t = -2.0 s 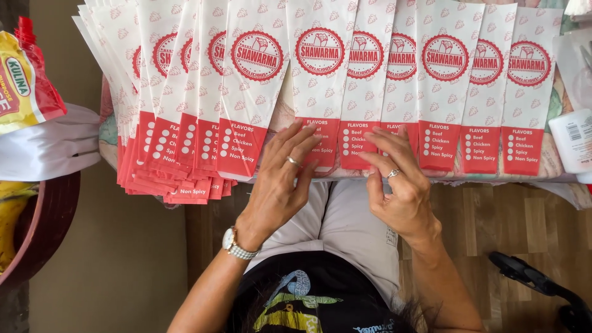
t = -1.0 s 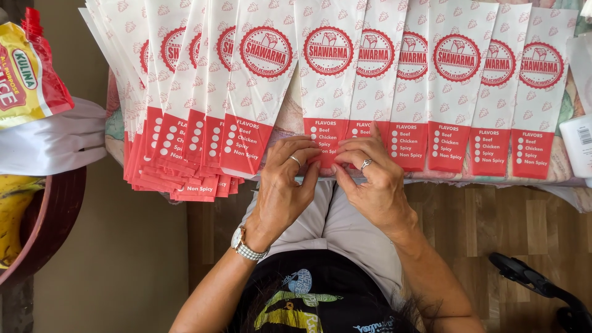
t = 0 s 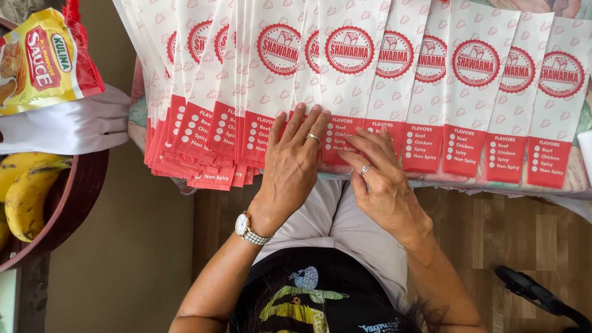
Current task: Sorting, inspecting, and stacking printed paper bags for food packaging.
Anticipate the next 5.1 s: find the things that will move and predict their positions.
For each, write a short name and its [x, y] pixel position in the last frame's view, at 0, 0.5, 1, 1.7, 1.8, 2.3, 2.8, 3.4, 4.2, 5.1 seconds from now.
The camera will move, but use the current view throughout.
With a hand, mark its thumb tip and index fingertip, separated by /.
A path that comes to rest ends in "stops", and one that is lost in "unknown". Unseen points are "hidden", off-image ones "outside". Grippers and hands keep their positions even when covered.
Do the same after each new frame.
stack of red and white shawarma paper bags: [217, 91] [216, 90] [210, 90] [210, 90] [210, 90] [210, 90] [210, 90] [217, 85] [201, 90] [190, 86]
single red and white shawarma paper bag: [310, 83] [306, 87] [304, 85] [298, 82] [297, 81] [296, 81] [290, 103] stops
left hand: [312, 143]/[327, 113] [276, 132]/[275, 119] [310, 153]/[307, 138] [298, 166]/[296, 157] [295, 164]/[294, 159] [295, 156]/[295, 146] [269, 144]/[290, 140] [252, 114]/[240, 88] [187, 80]/[159, 106] [182, 81]/[147, 78]
right hand: [355, 163]/[340, 153] [355, 162]/[339, 154] [353, 163]/[339, 150] [306, 163]/[310, 158] [307, 161]/[311, 160] [308, 157]/[312, 155] [310, 159]/[309, 154] [312, 161]/[307, 159] [267, 172]/[255, 156] [201, 173]/[200, 122]

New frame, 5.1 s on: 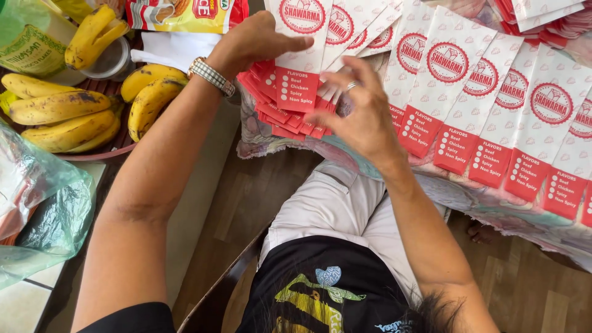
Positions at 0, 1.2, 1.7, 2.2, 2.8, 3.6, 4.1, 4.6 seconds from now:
stack of red and white shawarma paper bags: [310, 51] [309, 52] outside outside outside outside outside outside
left hand: [313, 42]/[275, 37] [310, 62]/[287, 38] [274, 16]/outside outside outside [391, 22]/outside [383, 45]/outside [399, 16]/outside
right hand: [306, 120]/[322, 77] [314, 86]/[329, 54] [322, 80]/[329, 49] [348, 8]/outside outside [379, 34]/outside [367, 35]/outside [351, 32]/outside

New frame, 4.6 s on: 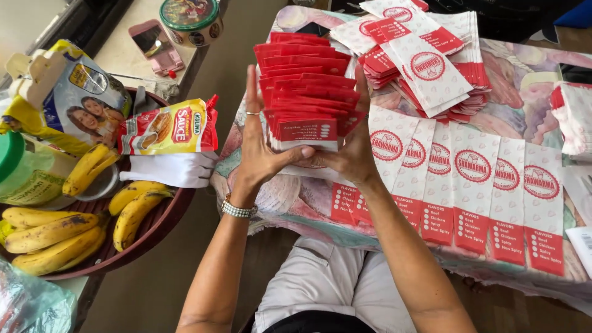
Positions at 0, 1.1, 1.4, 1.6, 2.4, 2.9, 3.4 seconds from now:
stack of red and white shawarma paper bags: [305, 106] [322, 108] [308, 115] [310, 115] [274, 117] [300, 139] [291, 151]
left hand: [319, 144]/[255, 60] [315, 152]/[303, 114] [307, 161]/[282, 111] [318, 151]/[263, 95] [286, 147]/[271, 123] [323, 217]/[310, 201] [269, 165]/[263, 161]
right hand: [292, 152]/[357, 64] [309, 161]/[333, 108] [329, 158]/[352, 91] [329, 158]/[354, 87] [297, 134]/[318, 120] [345, 126]/[325, 117] [323, 126]/[322, 122]

